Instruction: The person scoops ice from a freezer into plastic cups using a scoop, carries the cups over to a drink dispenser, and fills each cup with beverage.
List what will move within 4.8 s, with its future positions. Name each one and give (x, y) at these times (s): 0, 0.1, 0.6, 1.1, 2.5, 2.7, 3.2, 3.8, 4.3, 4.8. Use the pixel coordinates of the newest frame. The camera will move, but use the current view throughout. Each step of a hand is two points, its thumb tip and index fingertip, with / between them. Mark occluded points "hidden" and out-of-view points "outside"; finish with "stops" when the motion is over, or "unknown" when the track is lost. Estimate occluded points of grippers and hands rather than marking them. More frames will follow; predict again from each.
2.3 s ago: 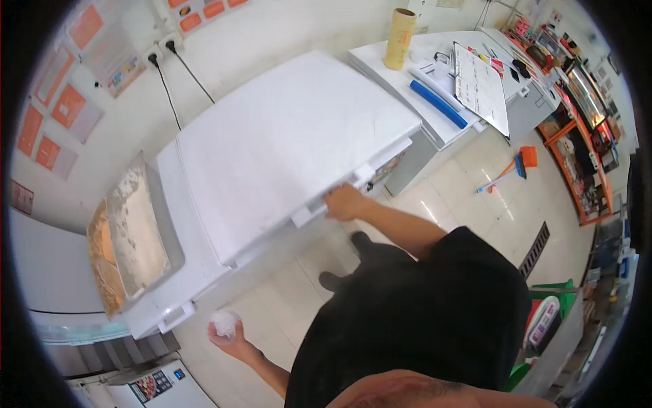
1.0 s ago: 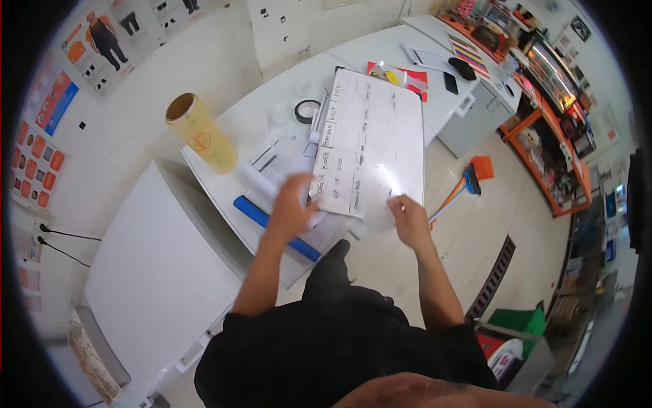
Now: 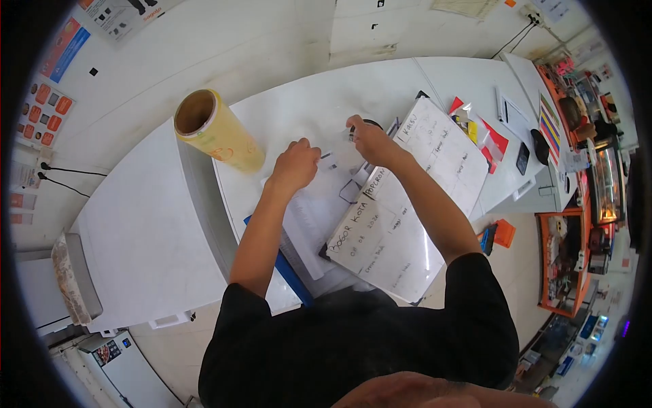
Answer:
clear plastic cup with ice: (343, 146) (341, 145) (350, 149) (352, 135) (430, 153) (485, 216) (524, 352) (537, 368) (555, 363) (570, 356)
clear plastic cup with ice: hidden hidden hidden hidden (448, 141) hidden hidden hidden (556, 366) (570, 358)
clear plastic cup with ice: hidden hidden hidden hidden (415, 143) (478, 199) (534, 341) (543, 362) (559, 358) (573, 352)
clear plastic cup with ice: (296, 136) (296, 136) (312, 155) (312, 151) (346, 156) (428, 184) (515, 308) (534, 316) (564, 323) (571, 325)
clear plastic cup with ice: hidden hidden (306, 170) (309, 166) (342, 178) (423, 239) (511, 315) (534, 319) (562, 327) (570, 329)
left hand: (312, 164)/(314, 162) (310, 163)/(313, 161) (304, 151)/(312, 147) (310, 146)/(315, 142) (338, 155)/(349, 151) (416, 185)/(424, 185) (520, 307)/(520, 308) (541, 314)/(540, 314) (565, 324)/(565, 324) (573, 325)/(573, 325)
right hand: (359, 140)/(351, 127) (358, 140)/(347, 126) (353, 134)/(350, 129) (356, 120)/(354, 116) (435, 135)/(434, 134) (497, 202)/(495, 198) (533, 350)/(533, 345) (541, 368)/(541, 367) (556, 364)/(557, 363) (571, 356)/(571, 355)

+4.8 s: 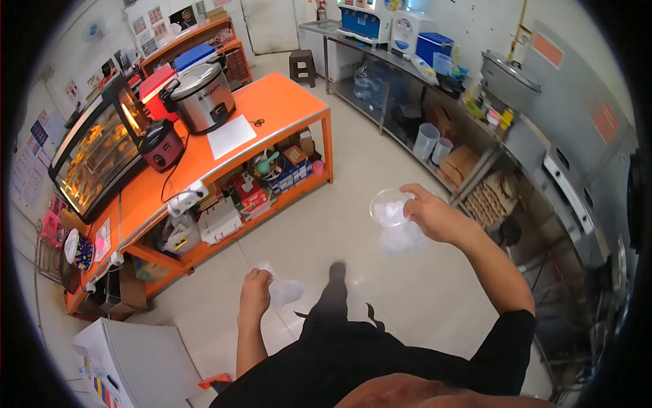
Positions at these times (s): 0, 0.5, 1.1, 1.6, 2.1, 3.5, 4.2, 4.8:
clear plastic cup with ice: (413, 234) (373, 72) (329, 42) (283, 57) (274, 67) (275, 70) (274, 73) (279, 69)
clear plastic cup with ice: (425, 217) (376, 62) (324, 36) (276, 53) (266, 65) stops
clear plastic cup with ice: (391, 213) (358, 59) (319, 37) (274, 53) (266, 65) stops
clear plastic cup with ice: (275, 282) (307, 104) (293, 78) (269, 78) stops
clear plastic cup with ice: (282, 294) (313, 108) (304, 71) (280, 71) (277, 74) (283, 82) stops
left hand: (269, 280)/(269, 279) (306, 100)/(306, 99) (295, 72)/(295, 71) (274, 73)/(274, 72) (272, 76)/(272, 76) (279, 84)/(280, 86) (278, 73)/(270, 78) (281, 69)/(271, 75)
right hand: (412, 219)/(410, 217) (371, 66)/(370, 67) (324, 40)/(323, 41) (279, 56)/(277, 57) (270, 67)/(268, 68) (271, 70)/(268, 70) stops

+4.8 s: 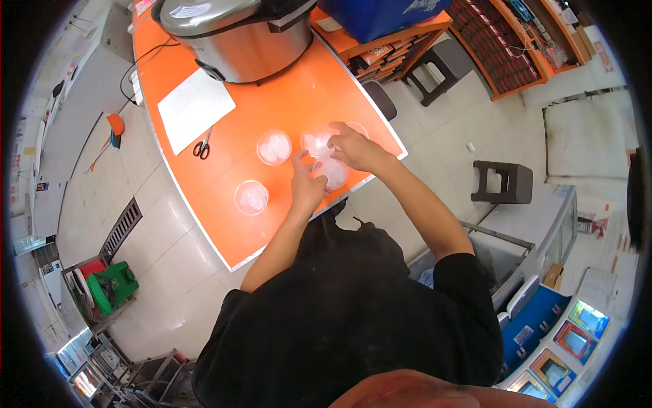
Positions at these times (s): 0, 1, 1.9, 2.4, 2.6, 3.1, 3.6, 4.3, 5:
clear plastic cup with ice: (329, 173) (309, 182) (399, 192) (530, 267) (536, 288) (545, 316) (546, 323) stops
clear plastic cup with ice: (354, 136) (351, 137) (468, 235) (495, 313) (500, 321) (510, 311) stops
left hand: (322, 179)/(306, 152) (307, 201)/(286, 171) (408, 206)/(412, 172) (522, 277)/(535, 260) (528, 297)/(540, 284) (539, 320)/(551, 314) (541, 329)/(552, 322) stops
right hand: (337, 154)/(333, 147) (357, 158)/(376, 127) (457, 231)/(477, 233) (494, 305)/(495, 318) (501, 312)/(500, 326) (513, 301)/(506, 320) stops

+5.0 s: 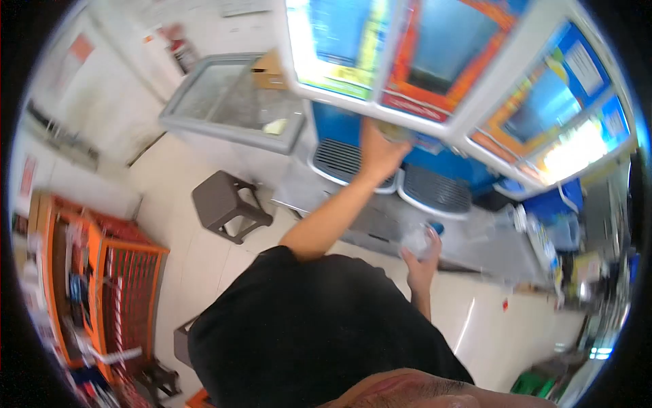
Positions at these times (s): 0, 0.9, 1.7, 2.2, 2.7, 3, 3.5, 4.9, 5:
clear plastic cup with ice: (394, 134) (403, 126) (392, 130) (398, 116) (396, 114) (394, 126) stops
clear plastic cup with ice: (417, 241) (410, 232) (417, 235) (417, 227) (421, 212) (420, 216) (428, 224) (431, 242) (431, 241)
left hand: (412, 140)/(388, 109) (411, 142)/(376, 109) (411, 141)/(386, 108) (411, 141)/(371, 107) (412, 142)/(377, 111) (411, 144)/(380, 111) (414, 141)/(385, 106) (408, 143)/(383, 111) (407, 144)/(386, 115)
right hand: (402, 250)/(430, 229) (402, 241)/(421, 213) (403, 247)/(429, 222) (399, 236)/(415, 209) (412, 219)/(429, 193) (410, 221)/(427, 197) (413, 234)/(438, 212) (415, 249)/(444, 230) (415, 249)/(443, 230)

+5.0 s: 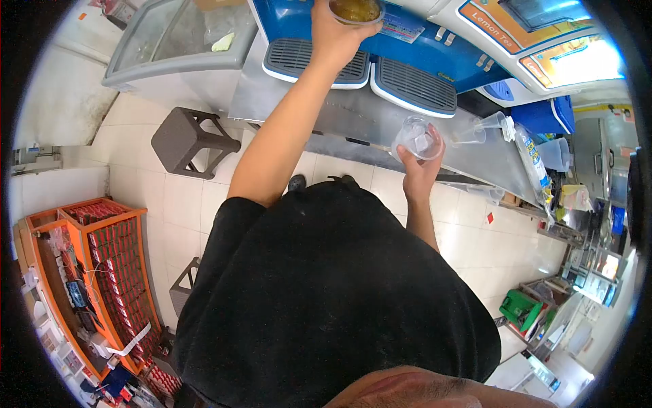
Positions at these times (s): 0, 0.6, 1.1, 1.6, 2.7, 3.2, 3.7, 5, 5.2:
clear plastic cup with ice: (356, 11) (265, 68) (238, 88) (249, 83) stops
clear plastic cup with ice: (417, 139) (368, 42) (359, 17) (359, 14) hidden hidden outside (363, 9) (363, 11)
clear plastic cup with ice: (381, 384) (381, 384) (381, 384) (381, 384) (381, 384) (385, 380) (380, 380) (183, 157) (192, 145)
left hand: (378, 22)/outside (288, 81)/(255, 52) (254, 95)/(227, 77) (261, 91)/(234, 71) (345, 329)/(346, 334) (379, 374)/(393, 375) (336, 376)/(344, 384) (210, 159)/(175, 145) (220, 152)/(186, 133)
right hand: (399, 147)/(430, 126) (346, 52)/(390, 36) (330, 20)/(378, 9) (332, 11)/(380, 3) (284, 2)/outside outside (325, 10)/(375, 1) (336, 5)/(380, 2) (338, 7)/(385, 1)

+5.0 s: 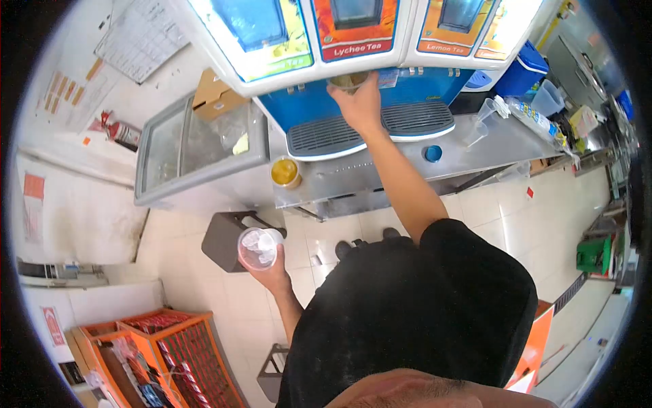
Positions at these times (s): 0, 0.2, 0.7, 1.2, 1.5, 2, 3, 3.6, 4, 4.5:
clear plastic cup with ice: (349, 81) (350, 82) (351, 81) (350, 82) hidden hidden (466, 142) (487, 153) (504, 142) (505, 137)
clear plastic cup with ice: (260, 248) (265, 236) (273, 235) (279, 241) (283, 246) (287, 251) (371, 98) (368, 87) stops
left hand: (280, 245)/(243, 241) (287, 236)/(250, 229) (293, 238)/(259, 233) (296, 242)/(259, 239) (298, 247)/(264, 243) (301, 250)/(266, 247) (376, 104)/(337, 94) (369, 87)/(332, 77) (371, 86)/(336, 76) (366, 87)/(330, 77)
right hand: (330, 87)/(358, 68) (332, 87)/(361, 66) (332, 87)/(362, 67) (331, 88)/(360, 66) (335, 86)/(360, 64) (334, 87)/(361, 63) (451, 150)/(471, 133) (477, 156)/(493, 149) (494, 143)/(510, 139) (501, 160)/(520, 153)

